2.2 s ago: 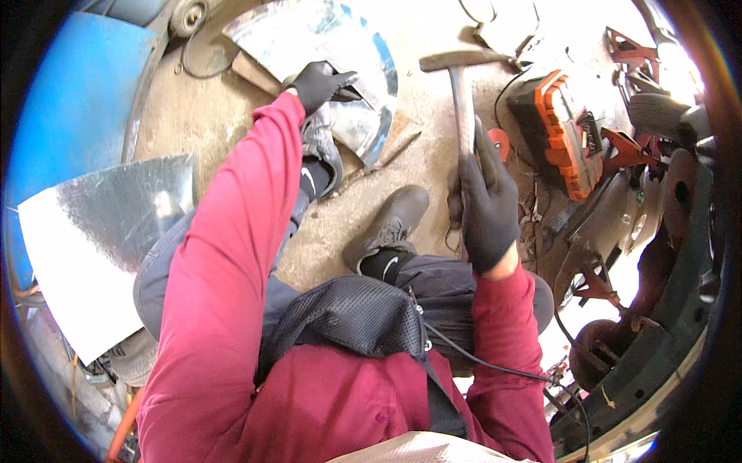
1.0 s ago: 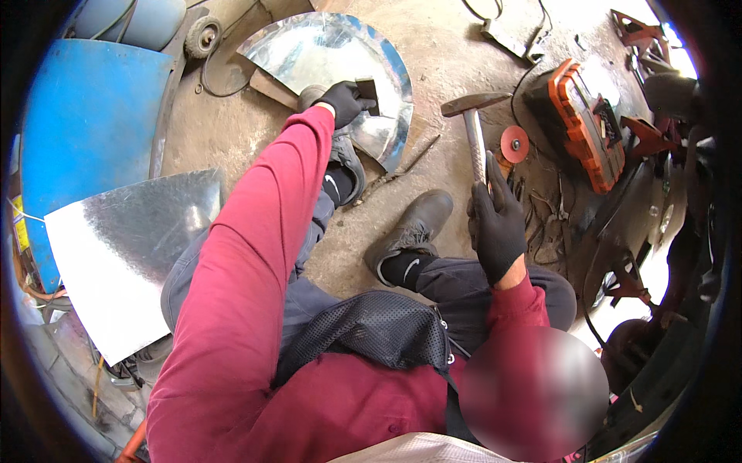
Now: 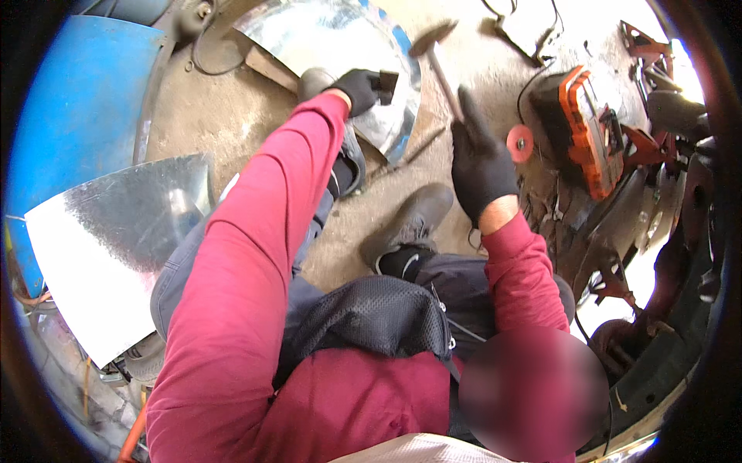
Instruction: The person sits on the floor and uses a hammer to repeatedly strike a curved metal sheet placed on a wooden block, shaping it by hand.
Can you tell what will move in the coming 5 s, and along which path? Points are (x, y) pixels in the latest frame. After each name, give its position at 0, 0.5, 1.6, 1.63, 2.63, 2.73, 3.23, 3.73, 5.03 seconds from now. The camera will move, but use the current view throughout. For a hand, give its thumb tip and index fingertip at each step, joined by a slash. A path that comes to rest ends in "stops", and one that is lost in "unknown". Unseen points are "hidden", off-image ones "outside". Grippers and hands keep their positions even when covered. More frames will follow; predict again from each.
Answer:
hammer: (450, 93) (475, 108) (472, 145) (471, 143) (474, 119) (501, 125) (474, 151) (474, 160) (379, 253)
flat steel bar: (386, 87) (397, 89) (363, 86) (363, 86) (366, 87) (364, 85) (350, 74) (325, 112) (237, 49)
semicircular metal sheet: (348, 46) (348, 46) (348, 46) (348, 46) (348, 46) (348, 46) (348, 46) (348, 46) (418, 116)
left hand: (383, 94)/(383, 90) (395, 98)/(395, 95) (367, 95)/(359, 88) (368, 95)/(360, 88) (363, 97)/(366, 90) (362, 96)/(362, 89) (346, 84)/(339, 82) (336, 132)/(326, 134) (262, 77)/(258, 66)
right hand: (453, 126)/(455, 89) (453, 140)/(463, 99) (462, 159)/(470, 121) (461, 159)/(469, 120) (446, 135)/(462, 89) (444, 136)/(472, 93) (449, 155)/(458, 135) (439, 166)/(439, 161) (465, 179)/(445, 188)

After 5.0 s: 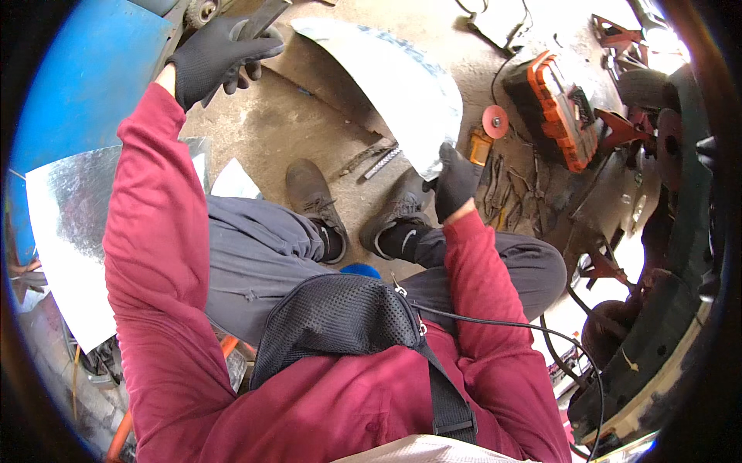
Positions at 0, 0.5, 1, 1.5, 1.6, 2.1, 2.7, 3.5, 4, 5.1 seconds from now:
hammer: (385, 161) (385, 161) (385, 161) (398, 116) (399, 119) (473, 71) (458, 56) (413, 46) (390, 23) outside
flat steel bar: (257, 23) (248, 24) (196, 56) (237, 60) (247, 60) (304, 52) (301, 65) (299, 70) (298, 72) (293, 74)
semicircular metal sheet: (400, 87) (428, 80) (354, 67) (354, 67) (354, 67) (365, 66) (369, 70) (363, 71) (364, 76) (372, 74)
left hand: (278, 43)/(270, 41) (273, 43)/(266, 41) (227, 48)/(223, 52) (250, 50)/(250, 51) (255, 49)/(260, 47) (314, 52)/(310, 57) (320, 73)/(312, 81) (317, 72)/(313, 84) (316, 74)/(312, 87) (313, 76)/(307, 86)
right hand: (444, 144)/(428, 156) (390, 132)/(381, 140) (364, 153)/(376, 150) (377, 161)/(412, 149) (379, 162)/(414, 149) (481, 96)/(480, 105) (470, 108)/(464, 102) (441, 104)/(443, 87) (413, 82)/(406, 50) (397, 75)/(386, 47)

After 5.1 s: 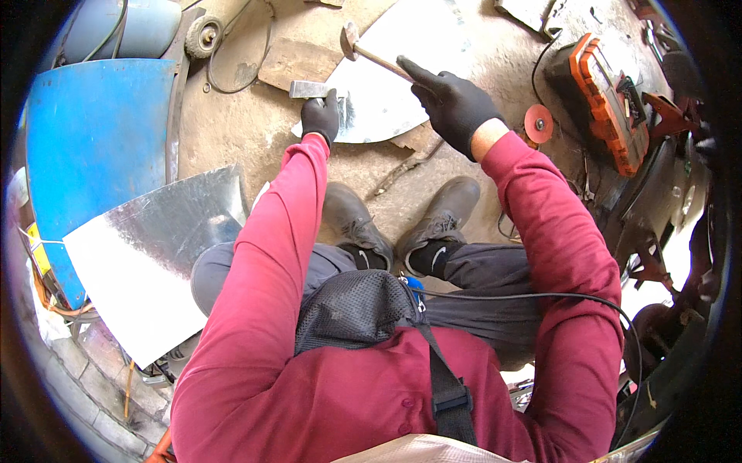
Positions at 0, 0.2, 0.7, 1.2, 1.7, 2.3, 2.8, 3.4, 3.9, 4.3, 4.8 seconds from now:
hammer: (391, 65) (394, 61) (483, 61) (496, 101) (490, 91) (506, 107) (463, 94) (428, 69) (371, 69) (317, 52) (421, 69)
flat steel bar: (313, 90) (316, 87) (225, 50) (286, 49) (258, 66) (291, 63) (324, 84) (330, 86) (328, 87) (326, 82) (308, 82)
left hand: (334, 90)/(331, 100) (334, 88)/(331, 99) (248, 55)/(247, 50) (307, 62)/(295, 64) (289, 61)/(296, 52) (315, 73)/(311, 67) (339, 83)/(331, 89) (337, 86)/(330, 87) (336, 86)/(327, 90) (333, 85)/(325, 90) (330, 84)/(324, 99)
right hand: (418, 92)/(400, 60) (428, 94)/(407, 59) (500, 96)/(495, 62) (512, 132)/(513, 104) (520, 129)/(502, 80) (527, 146)/(518, 106) (495, 131)/(485, 98) (457, 97)/(449, 68) (414, 99)/(389, 65) (381, 88)/(346, 59) (482, 111)/(455, 71)

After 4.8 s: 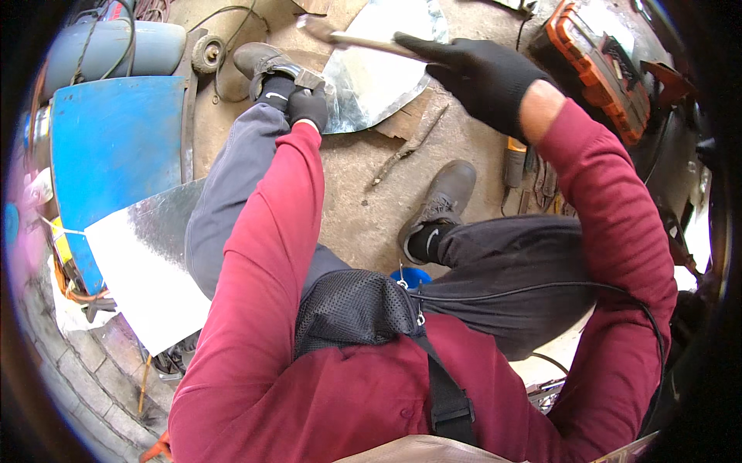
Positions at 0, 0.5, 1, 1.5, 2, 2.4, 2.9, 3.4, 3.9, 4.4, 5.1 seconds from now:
hammer: (377, 45) (529, 80) (546, 98) (310, 67) (374, 50) (378, 54) (390, 53) (412, 51) (382, 61) (387, 69) (331, 58)
flat steel bar: (311, 81) (169, 83) (168, 161) (208, 118) (310, 68) (295, 77) (287, 81) (318, 65) (319, 67) (324, 66) (339, 64)
left hand: (331, 82)/(327, 97) (189, 61)/(200, 53) (134, 135)/(145, 124) (201, 101)/(216, 96) (314, 65)/(318, 70) (303, 72)/(307, 73) (296, 82)/(295, 79) (330, 66)/(331, 67) (331, 70)/(328, 80) (333, 72)/(332, 79) (343, 77)/(341, 74)
right hand: (442, 74)/(407, 41) (546, 123)/(555, 71) (539, 184)/(561, 71) (347, 142)/(370, 74) (393, 88)/(399, 71) (399, 95)/(404, 82) (394, 97)/(403, 88) (423, 101)/(425, 94) (398, 112)/(407, 102) (401, 113)/(408, 103) (357, 80)/(347, 50)

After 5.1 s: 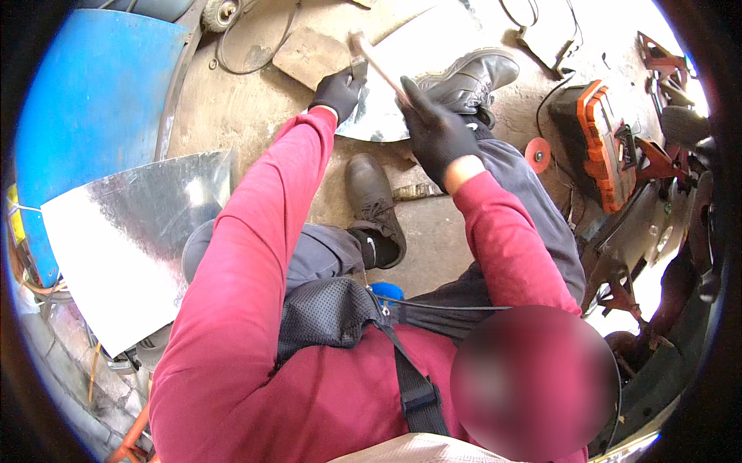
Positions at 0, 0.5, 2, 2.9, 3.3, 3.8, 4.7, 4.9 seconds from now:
hammer: (386, 74) (409, 61) (414, 78) (429, 73) (455, 44) (418, 72) (422, 98) (465, 158)
flat steel bar: (358, 67) (349, 73) (356, 65) (362, 71) (368, 74) (365, 73) (364, 69) (318, 81)
left hand: (360, 82)/(356, 78) (358, 79)/(347, 88) (359, 79)/(361, 77) (367, 85)/(369, 81) (363, 82)/(367, 79) (365, 84)/(372, 79) (359, 79)/(358, 76) (322, 94)/(319, 94)
right hand: (407, 109)/(408, 72) (426, 96)/(429, 64) (429, 117)/(431, 85) (437, 116)/(446, 82) (432, 99)/(454, 56) (431, 115)/(442, 80) (431, 148)/(440, 109) (464, 217)/(486, 171)

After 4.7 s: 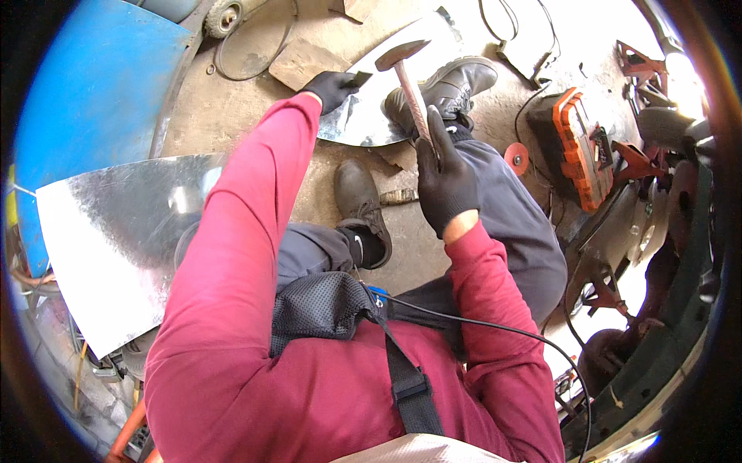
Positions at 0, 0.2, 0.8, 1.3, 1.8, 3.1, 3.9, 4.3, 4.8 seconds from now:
hammer: (414, 102) (452, 149) (580, 327) (559, 183) (529, 147) (461, 152) (456, 85) (567, 157) (586, 192)
flat steel bar: (358, 80) (315, 89) (273, 89) (304, 98) (322, 126) (367, 215) (348, 118) (291, 72) (276, 43)
semicircular metal sheet: (378, 83) (378, 83) (378, 83) (396, 88) (396, 99) (397, 133) (359, 84) stops
left hand: (353, 89)/(352, 86) (318, 101)/(314, 102) (291, 106)/(284, 103) (310, 116)/(307, 114) (318, 137)/(310, 132) (376, 221)/(376, 226) (359, 129)/(357, 134) (310, 83)/(311, 81) (305, 56)/(300, 38)
right hand: (421, 146)/(429, 112) (453, 201)/(470, 161) (537, 360)/(577, 327) (549, 221)/(557, 190) (523, 187)/(529, 164) (436, 168)/(440, 163) (462, 119)/(463, 112) (547, 199)/(543, 192) (564, 211)/(556, 202)

